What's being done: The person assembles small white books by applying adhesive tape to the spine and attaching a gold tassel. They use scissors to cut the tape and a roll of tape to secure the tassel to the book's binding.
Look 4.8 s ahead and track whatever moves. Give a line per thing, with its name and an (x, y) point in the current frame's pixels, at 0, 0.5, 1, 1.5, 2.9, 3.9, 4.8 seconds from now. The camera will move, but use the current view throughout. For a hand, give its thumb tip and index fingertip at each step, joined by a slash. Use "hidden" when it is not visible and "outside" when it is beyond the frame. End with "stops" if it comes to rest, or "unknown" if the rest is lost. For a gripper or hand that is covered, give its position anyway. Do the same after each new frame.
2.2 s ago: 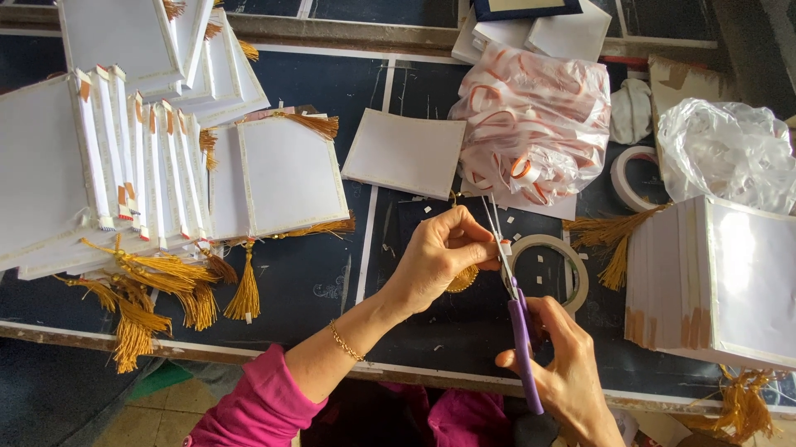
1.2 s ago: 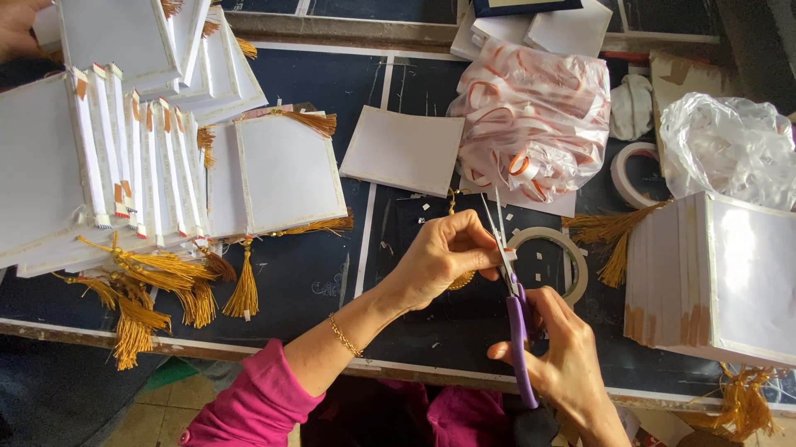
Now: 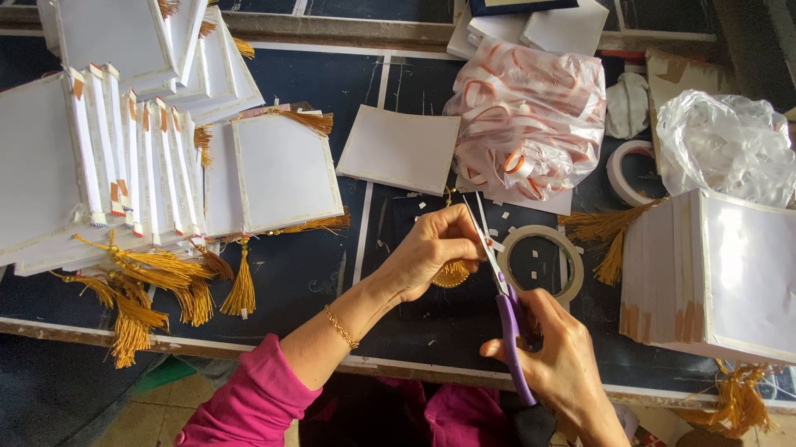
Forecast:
left hand: (482, 253)/(474, 246) (478, 251)/(465, 220) (474, 249)/(463, 219) (475, 249)/(465, 218) (476, 246)/(461, 216) (475, 246)/(461, 214) (477, 240)/(469, 208)
right hand: (479, 343)/(511, 323) (477, 341)/(521, 336) (472, 344)/(511, 335) (475, 345)/(519, 340) (477, 336)/(501, 329) (474, 344)/(520, 340) (489, 334)/(495, 329)

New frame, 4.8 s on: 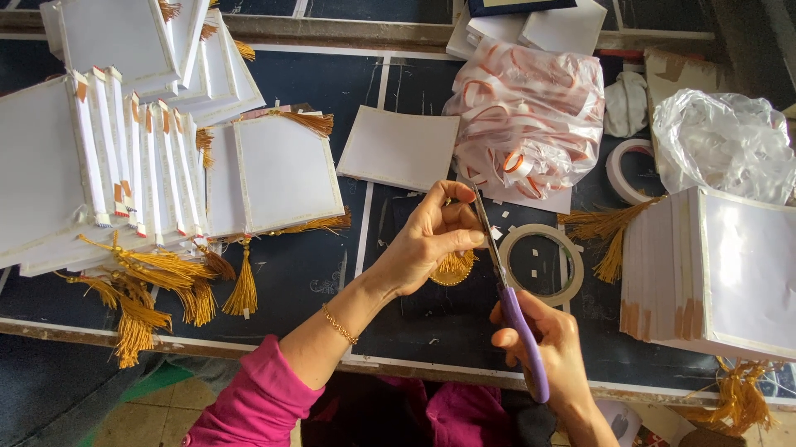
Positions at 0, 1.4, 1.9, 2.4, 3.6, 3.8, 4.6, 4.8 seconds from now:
purple-handled scissors: (507, 293) (506, 290) (509, 295) (509, 296) (526, 309) (523, 320) (498, 323) (492, 319)
short piece of white and orange binding tape: (493, 232) (498, 246) (499, 250) (494, 248) (463, 198) (463, 197) (458, 214) (451, 223)
left hand: (479, 237)/(471, 206) (485, 250)/(466, 217) (487, 251)/(466, 218) (481, 247)/(462, 214) (457, 199)/(471, 187) (455, 203)/(465, 187) (461, 206)/(466, 189) (455, 202)/(463, 198)
right hand: (491, 331)/(497, 326) (476, 341)/(526, 325) (481, 344)/(532, 339) (483, 346)/(527, 333) (508, 357)/(518, 323) (563, 376)/(495, 358) (546, 358)/(472, 371) (541, 353)/(465, 368)

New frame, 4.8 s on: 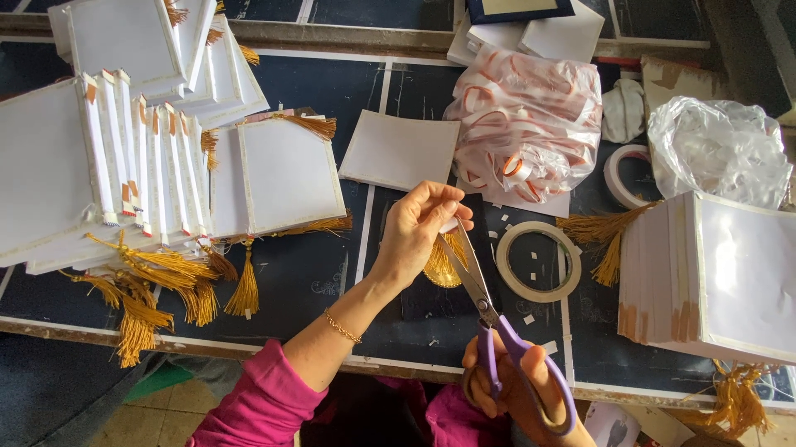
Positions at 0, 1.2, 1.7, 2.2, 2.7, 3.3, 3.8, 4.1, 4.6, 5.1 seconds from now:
purple-handled scissors: (490, 319) (503, 318) (512, 349) (513, 332) (512, 330) (520, 313) (513, 312) (516, 311) stops
short piece of white and orange binding tape: (450, 225) (474, 219) (484, 231) (503, 270) (502, 270) (524, 255) (519, 267) (516, 272) (522, 269) (499, 272)
left hand: (455, 204)/(463, 200) (469, 220)/(461, 203) (476, 231)/(483, 223) (485, 273)/(468, 238) (480, 271)/(471, 240) (499, 262)/(507, 254) (502, 256)/(507, 267) (509, 264)/(511, 274) (504, 267)/(496, 276) (492, 259)/(503, 271)
right hand: (538, 352)/(464, 368) (505, 363)/(485, 351) (518, 423)/(506, 396) (511, 397)/(502, 353) (491, 389)/(533, 380) (486, 360)/(518, 347) (479, 361)/(524, 326) (477, 360)/(521, 308) (478, 364)/(524, 333) (510, 358)/(511, 363)

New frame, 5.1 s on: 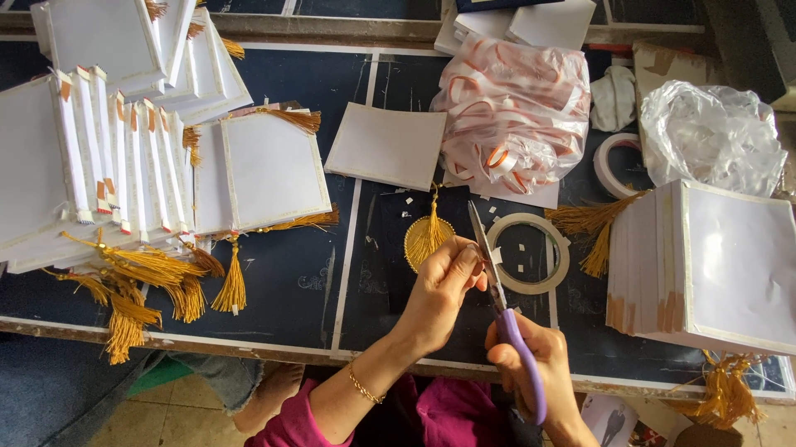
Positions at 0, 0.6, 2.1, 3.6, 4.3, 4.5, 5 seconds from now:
purple-handled scissors: (502, 308) (526, 233) (506, 221) stops
short piece of white and orange binding tape: (481, 264) (467, 205) (471, 217) (480, 229) (488, 229) (488, 230) (488, 265)
left hand: (474, 252)/(485, 263) (461, 208)/(464, 207) (466, 216)/(470, 222) (472, 229)/(481, 227) (479, 242)/(479, 242) (479, 236)/(477, 235) (481, 263)/(483, 267)
right hand: (490, 351)/(495, 356) (504, 280)/(554, 257) (467, 221)/(473, 227) (504, 216)/(486, 234) (508, 225)/(498, 221) (507, 234)/(502, 231) (505, 263)/(496, 269)

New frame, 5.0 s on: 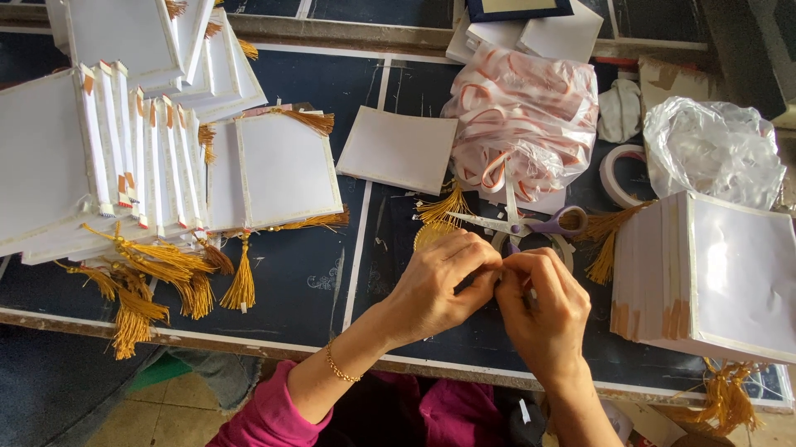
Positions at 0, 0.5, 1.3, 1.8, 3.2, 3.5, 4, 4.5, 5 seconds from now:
small white book with gold tassel: (397, 151) (397, 151) (397, 151) (397, 151) (386, 115) (423, 204) (432, 241) stops
short piece of white and orange binding tape: (501, 269) (475, 258) (474, 281) (469, 279) (510, 242) (535, 240) (516, 221) stops
left hand: (495, 268)/(497, 271) (463, 262)/(467, 267) (470, 286)/(470, 281) (462, 282)/(458, 286) (419, 122)/(435, 105) (452, 200)/(494, 179) (464, 227)/(484, 217) (475, 230)/(510, 211) (477, 238)/(508, 226)
right hand: (517, 268)/(509, 274) (574, 255)/(554, 231) (482, 282)/(481, 290) (474, 283)/(477, 293) (520, 245)/(514, 249) (546, 241)/(537, 248) (525, 222)/(528, 243) (520, 224)/(531, 247) (521, 220)/(524, 242)

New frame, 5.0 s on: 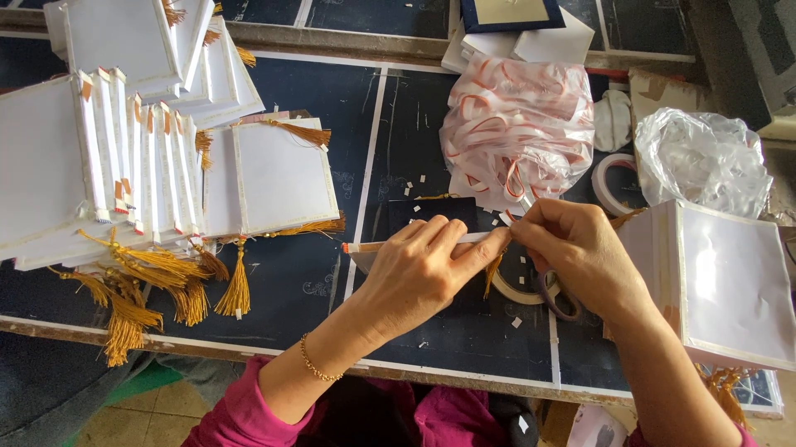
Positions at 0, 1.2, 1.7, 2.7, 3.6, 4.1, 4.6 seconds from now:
purple-handled scissors: (545, 261) (545, 261) (541, 243) (550, 268) (554, 311) (495, 305) (492, 308)
small white book with gold tassel: (429, 246) (310, 237) (256, 172) stops
short piece of white and orange binding tape: hidden hidden hidden hidden (497, 202) (485, 259) (480, 261)
left hand: (473, 245)/(503, 233) (274, 225)/(280, 195) (367, 197)/(373, 179) (497, 215)/(507, 208) (493, 205)/(494, 203) (472, 264)/(468, 239) (474, 262)/(457, 246)
right hand: (516, 227)/(519, 249) (475, 272)/(471, 249) (548, 281)/(550, 271) (557, 304)/(557, 284) (567, 379)/(531, 315) (477, 362)/(494, 316) (473, 366)/(491, 309)

